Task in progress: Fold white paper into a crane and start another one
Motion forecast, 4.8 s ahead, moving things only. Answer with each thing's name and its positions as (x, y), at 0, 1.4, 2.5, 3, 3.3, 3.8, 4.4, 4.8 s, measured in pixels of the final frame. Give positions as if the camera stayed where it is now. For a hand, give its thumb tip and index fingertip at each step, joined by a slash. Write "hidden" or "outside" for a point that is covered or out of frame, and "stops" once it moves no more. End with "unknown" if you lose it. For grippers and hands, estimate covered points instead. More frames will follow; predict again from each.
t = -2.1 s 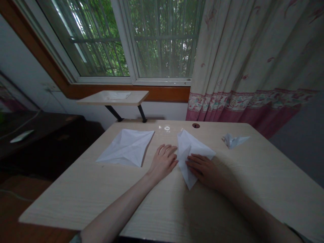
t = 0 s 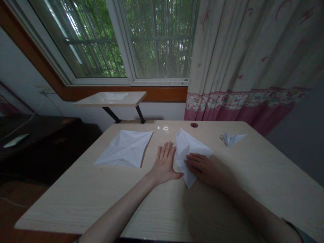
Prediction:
white paper folded into a square base: (191, 154) (192, 154) (189, 155) (188, 155) (187, 154) (186, 154) (185, 153) (184, 152)
left hand: (181, 175)/(177, 148) (189, 191)/(176, 152) (179, 163)/(181, 147) (184, 171)/(187, 157) (185, 172)/(184, 165) (188, 179)/(186, 176) (188, 176)/(187, 173) (185, 169)/(184, 166)
right hand: (191, 168)/(184, 163) (191, 168)/(184, 162) (194, 164)/(186, 160) (197, 160)/(190, 157) stops

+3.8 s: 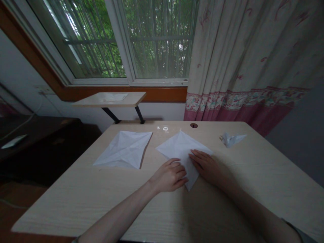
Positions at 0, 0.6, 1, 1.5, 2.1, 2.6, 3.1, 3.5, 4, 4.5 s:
white paper folded into a square base: (185, 155) (185, 154) (184, 152) (184, 150) stops
left hand: (188, 180)/(186, 177) (188, 177)/(187, 174) (185, 170)/(184, 166) (185, 171)/(181, 157) (183, 168)/(181, 163) (181, 164)/(178, 164) (179, 161)/(176, 164) (179, 162)/(178, 164) (179, 162)/(181, 158) (179, 162)/(180, 157)
right hand: (195, 162)/(188, 156) (195, 162)/(189, 157) (196, 161)/(190, 157) (194, 163)/(188, 160) (191, 167)/(187, 163) (194, 167)/(190, 158) (196, 163)/(193, 150) (198, 161)/(202, 147) (198, 158)/(196, 150) (199, 159)/(192, 157)

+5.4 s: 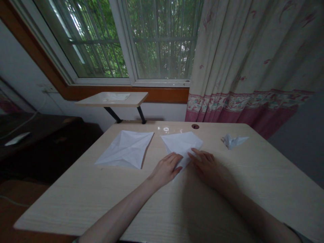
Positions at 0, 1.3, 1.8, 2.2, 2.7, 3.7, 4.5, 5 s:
left hand: (181, 167)/(183, 159) (182, 169)/(183, 164) (180, 167)/(183, 166) (182, 169)/(185, 163) (182, 170)/(186, 162) (184, 174)/(187, 166) stops
right hand: (199, 163)/(189, 154) (196, 165)/(187, 162) (196, 165)/(187, 162) (197, 164)/(186, 162) (201, 161)/(191, 160) (196, 161)/(197, 164) (196, 164)/(199, 170) (194, 169)/(198, 174)

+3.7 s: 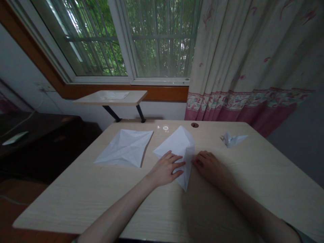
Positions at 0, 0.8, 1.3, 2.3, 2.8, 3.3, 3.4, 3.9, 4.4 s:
right hand: (196, 160)/(196, 163) (195, 162)/(198, 168) (193, 167)/(197, 172) (191, 179)/(197, 183) (189, 187)/(196, 190) (186, 184)/(193, 190) (188, 178)/(194, 187) (195, 168)/(187, 164) (195, 159)/(190, 154)

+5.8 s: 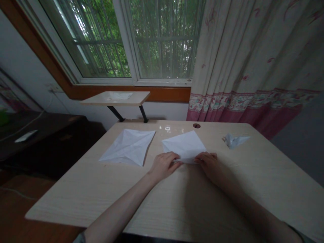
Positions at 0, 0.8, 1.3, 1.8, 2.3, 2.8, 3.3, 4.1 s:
white paper folded into a square base: (184, 148) (185, 149) (186, 149) (187, 149) (190, 152) (190, 152) (193, 156) (195, 158)
left hand: (182, 163)/(179, 160) (178, 169)/(185, 163) (182, 173)/(191, 169) (186, 172)/(190, 162) (182, 167)/(185, 162) (181, 166)/(184, 162) (184, 173)/(188, 169) (184, 175)/(188, 172)
right hand: (198, 158)/(196, 162) (196, 160)/(192, 157) (197, 160)/(193, 154) (197, 161)/(192, 155) (197, 162)/(193, 160) (196, 164)/(190, 158) (199, 164)/(196, 165) (193, 161)/(196, 165)

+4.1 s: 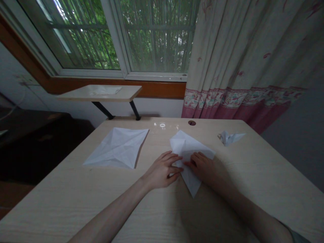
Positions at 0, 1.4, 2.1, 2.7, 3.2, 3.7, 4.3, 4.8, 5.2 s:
left hand: (179, 175)/(184, 172) (177, 165)/(173, 162) (179, 171)/(173, 166) (180, 176)/(172, 173) (182, 181)/(173, 177) (185, 185)/(174, 179) (187, 190)/(176, 182) (188, 196)/(177, 184) (190, 202)/(178, 184)

